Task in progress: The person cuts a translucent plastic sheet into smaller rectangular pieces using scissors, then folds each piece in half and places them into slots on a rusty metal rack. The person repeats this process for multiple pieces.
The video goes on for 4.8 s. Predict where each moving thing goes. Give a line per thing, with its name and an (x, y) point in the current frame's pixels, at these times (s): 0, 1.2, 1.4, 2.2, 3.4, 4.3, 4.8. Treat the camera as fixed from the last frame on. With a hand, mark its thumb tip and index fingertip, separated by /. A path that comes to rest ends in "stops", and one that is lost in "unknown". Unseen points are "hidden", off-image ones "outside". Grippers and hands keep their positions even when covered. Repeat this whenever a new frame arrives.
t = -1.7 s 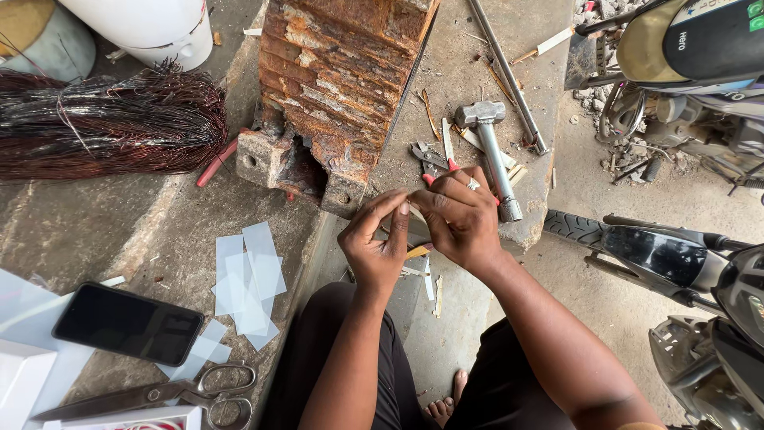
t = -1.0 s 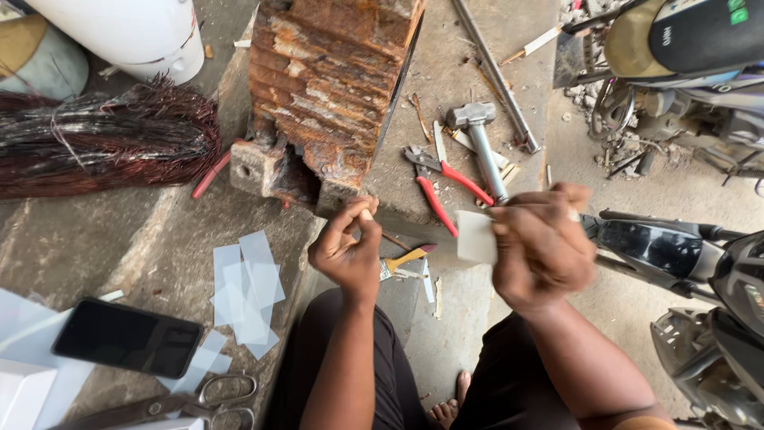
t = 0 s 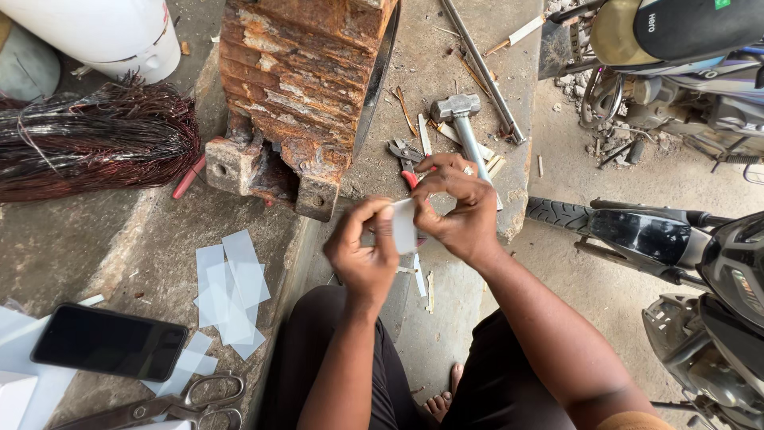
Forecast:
translucent white plastic strip: (403, 227) (422, 178) (410, 231) (412, 226) (382, 188) (366, 197) (359, 193)
left hand: (376, 208)/(374, 199) (398, 208)/(390, 192) (405, 207)/(397, 187) (392, 204)/(392, 189) (355, 198)/(336, 186) (374, 207)/(357, 183) (346, 200)/(340, 178)
right hand: (425, 199)/(424, 195) (450, 164)/(449, 153) (422, 197)/(421, 188) (426, 192)/(422, 173) (430, 206)/(421, 183) (406, 223)/(399, 209) (396, 236)/(383, 216)

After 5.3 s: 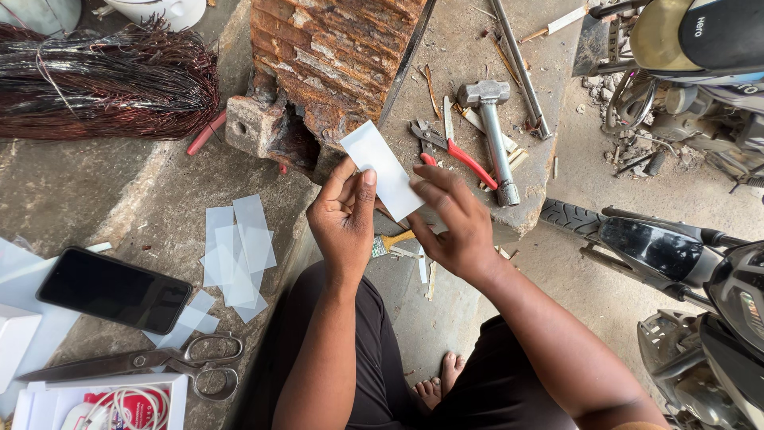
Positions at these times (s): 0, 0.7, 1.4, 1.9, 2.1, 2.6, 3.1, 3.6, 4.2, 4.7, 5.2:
translucent white plastic strip: (382, 171) (376, 164) (378, 160) (367, 146) (356, 145) (327, 142) (332, 144) (331, 146) (330, 146) (329, 144) (344, 146)
red-handled cutting snips: (438, 148) (438, 148) (438, 148) (436, 150) (446, 158) (406, 230) (404, 233) (401, 235) (401, 234) (403, 234) (407, 232)
left hand: (370, 177)/(364, 153) (368, 181)/(354, 165) (379, 190)/(361, 155) (388, 191)/(349, 142) (378, 190)/(336, 143) (357, 186)/(306, 141) (360, 188)/(312, 142) (359, 189)/(311, 143) (357, 190)/(311, 144) (357, 188)/(310, 142) (369, 191)/(326, 142)
right hand: (411, 214)/(415, 185) (400, 218)/(390, 201) (412, 200)/(403, 188) (446, 202)/(456, 163) (449, 196)/(464, 153) (414, 277)/(394, 216) (402, 279)/(385, 224) (399, 281)/(383, 228) (398, 282)/(383, 230) (397, 276)/(387, 237) (399, 272)/(391, 229)

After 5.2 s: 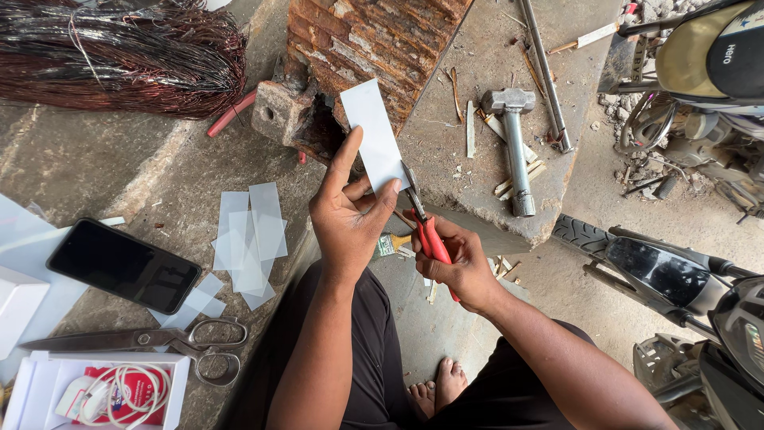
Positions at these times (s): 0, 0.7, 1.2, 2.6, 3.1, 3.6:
translucent white plastic strip: (375, 137) (396, 147) (406, 151) (418, 158) (413, 158) (428, 167)
red-handled cutting snips: (426, 229) (434, 226) (437, 224) (444, 222) (444, 220) (451, 220)
left hand: (395, 184)/(358, 132) (413, 191)/(381, 139) (421, 196)/(391, 141) (430, 205)/(404, 147) (426, 204)/(397, 146) (435, 211)/(415, 150)
right hand: (415, 268)/(409, 225) (423, 268)/(418, 243) (424, 262)/(420, 238) (427, 258)/(428, 237) (425, 261)/(427, 206) (431, 255)/(431, 229)

